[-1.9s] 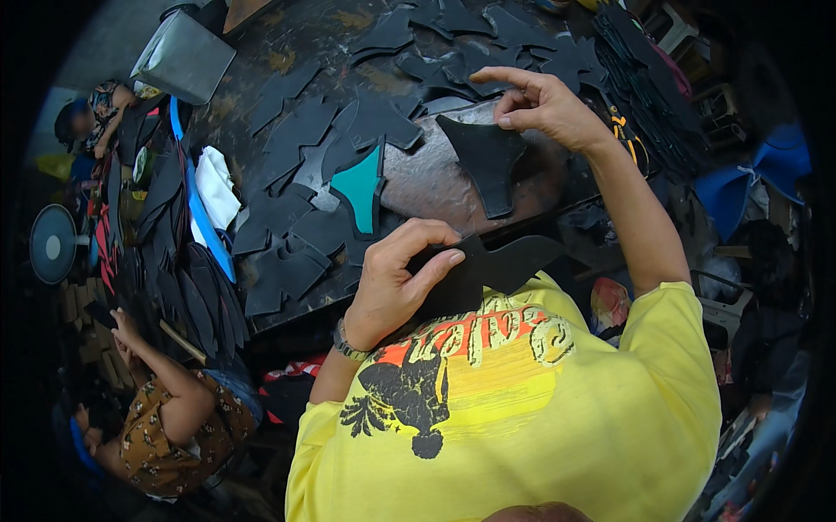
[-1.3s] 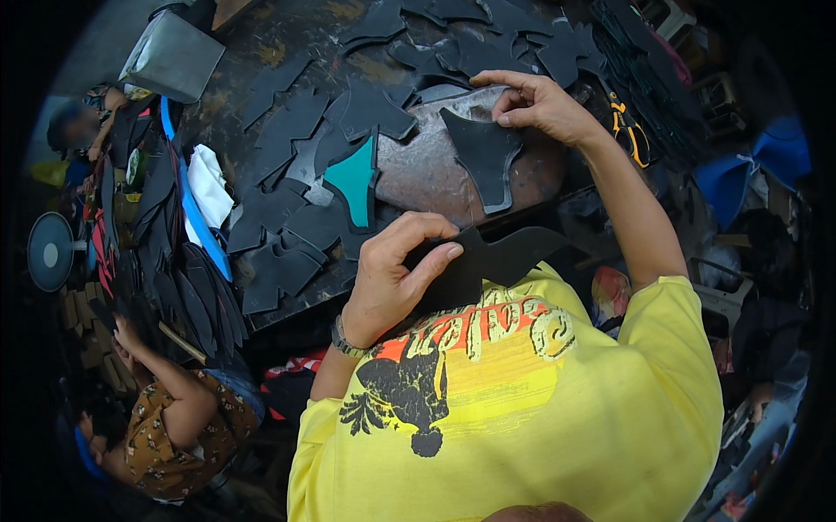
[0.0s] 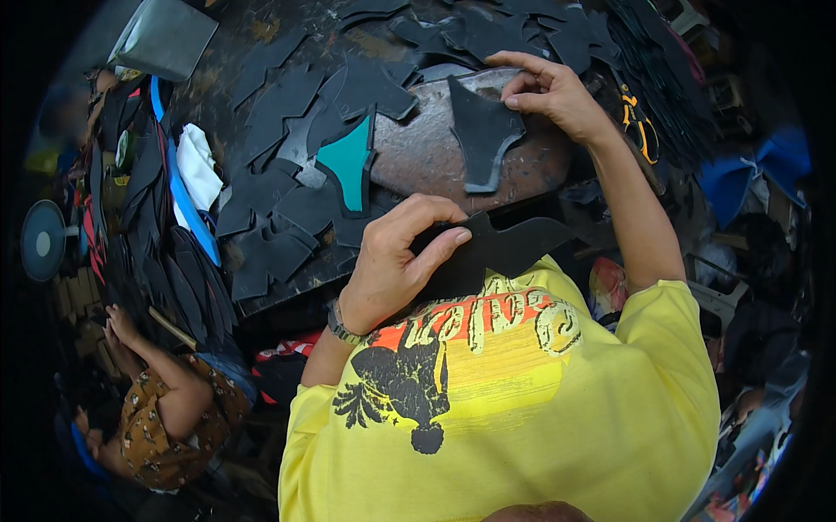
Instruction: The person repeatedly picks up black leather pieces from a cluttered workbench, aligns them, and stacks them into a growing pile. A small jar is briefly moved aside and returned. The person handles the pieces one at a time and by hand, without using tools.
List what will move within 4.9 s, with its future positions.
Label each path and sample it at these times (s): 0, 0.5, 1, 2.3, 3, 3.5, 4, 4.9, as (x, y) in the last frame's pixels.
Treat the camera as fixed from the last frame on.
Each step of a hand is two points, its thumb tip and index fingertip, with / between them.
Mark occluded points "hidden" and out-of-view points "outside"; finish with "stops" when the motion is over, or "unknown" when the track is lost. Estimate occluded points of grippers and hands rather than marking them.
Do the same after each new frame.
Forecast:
large notched black leather piece: (486, 249) (490, 242) (491, 232) (489, 236) (481, 229) (484, 222) (483, 223) (491, 219)
three-pointed black leather piece: (483, 130) (477, 134) (470, 139) (447, 137) (451, 104) (452, 96) (451, 93) (450, 86)
left hand: (462, 236)/(455, 219) (464, 229)/(459, 213) (476, 240)/(466, 205) (473, 232)/(470, 203) (476, 222)/(470, 195) (472, 217)/(468, 191) (469, 217)/(468, 189) (468, 211)/(473, 186)
right hand: (507, 104)/(487, 62) (518, 117)/(508, 76) (513, 138)/(502, 79) (455, 150)/(436, 80) (484, 93)/(492, 37) (486, 87)/(500, 34) (479, 93)/(491, 38) (481, 92)/(495, 33)

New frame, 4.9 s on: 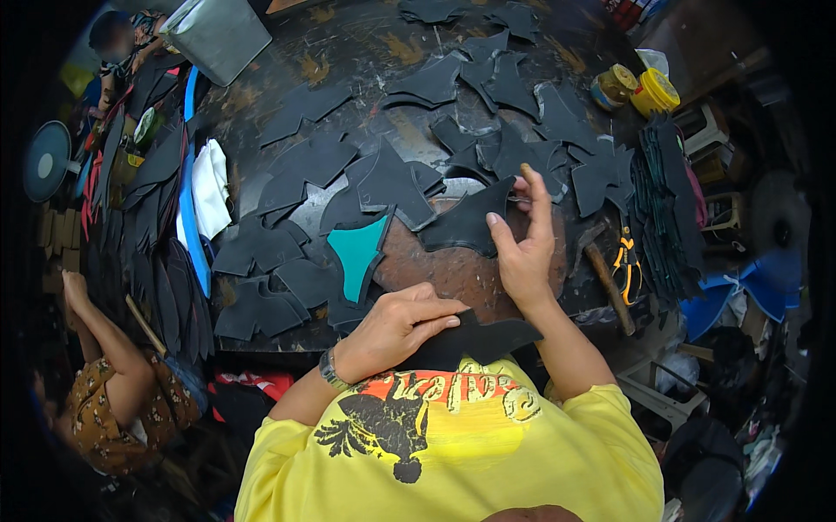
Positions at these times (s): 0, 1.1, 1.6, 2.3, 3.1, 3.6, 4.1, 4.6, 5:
large notched black leather piece: (470, 338) (468, 337) (462, 338) (452, 341) (463, 350) (461, 342) (456, 327) stops
three-pointed black leather piece: hidden (534, 92) (489, 229) (475, 276) (477, 272) (514, 240) (517, 102) (501, 108) (501, 108)
left hand: (453, 326)/(463, 305) (454, 324)/(459, 306) (441, 321)/(445, 305) (433, 325)/(438, 307) (444, 334)/(446, 318) (442, 331)/(444, 307) (442, 327)/(442, 295) (433, 328)/(438, 293) (437, 319)/(445, 295)
right hand: (494, 216)/(526, 163) (563, 109)/(545, 91) (517, 240)/(507, 238) (514, 260)/(492, 263) (487, 248)/(475, 204) (525, 197)/(515, 154) (550, 105)/(557, 84) (523, 159)/(526, 125) (491, 254)/(484, 224)

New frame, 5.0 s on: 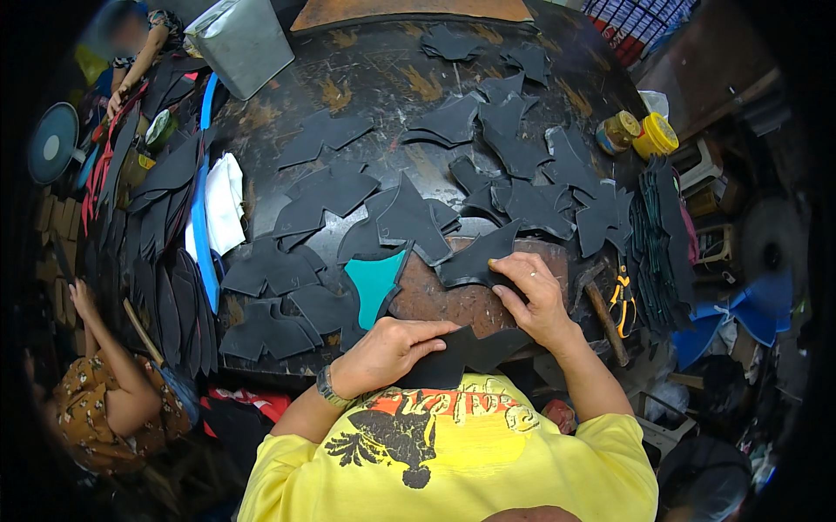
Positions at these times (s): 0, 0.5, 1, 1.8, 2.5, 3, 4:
large notched black leather piece: (465, 352) (469, 359) (472, 348) (471, 343) (473, 342) (471, 345) (477, 412)
left hand: (446, 349)/(454, 327) (441, 354)/(451, 329) (454, 356)/(455, 321) (454, 345)/(460, 316) (454, 347)/(460, 318) (454, 346)/(458, 322) (459, 418)/(467, 400)
right hand: (497, 289)/(494, 262) (500, 288)/(497, 255) (498, 283)/(507, 244) (493, 292)/(512, 244) (496, 292)/(517, 240) (506, 280)/(521, 236) (473, 287)/(468, 246)

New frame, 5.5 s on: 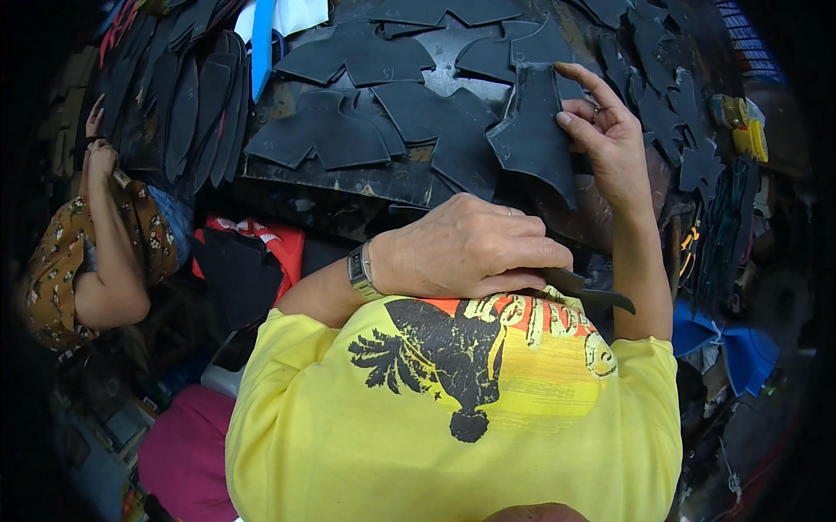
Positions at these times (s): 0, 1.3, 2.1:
large notched black leather piece: (568, 284) (540, 218) (539, 226)
teal and black leather piece: (536, 133) (600, 194) (597, 197)
left hand: (535, 287)/(555, 266) (541, 190)/(546, 172) (540, 192)/(546, 181)
right hand: (560, 118)/(557, 68) (615, 181)/(609, 141) (612, 176)/(609, 138)

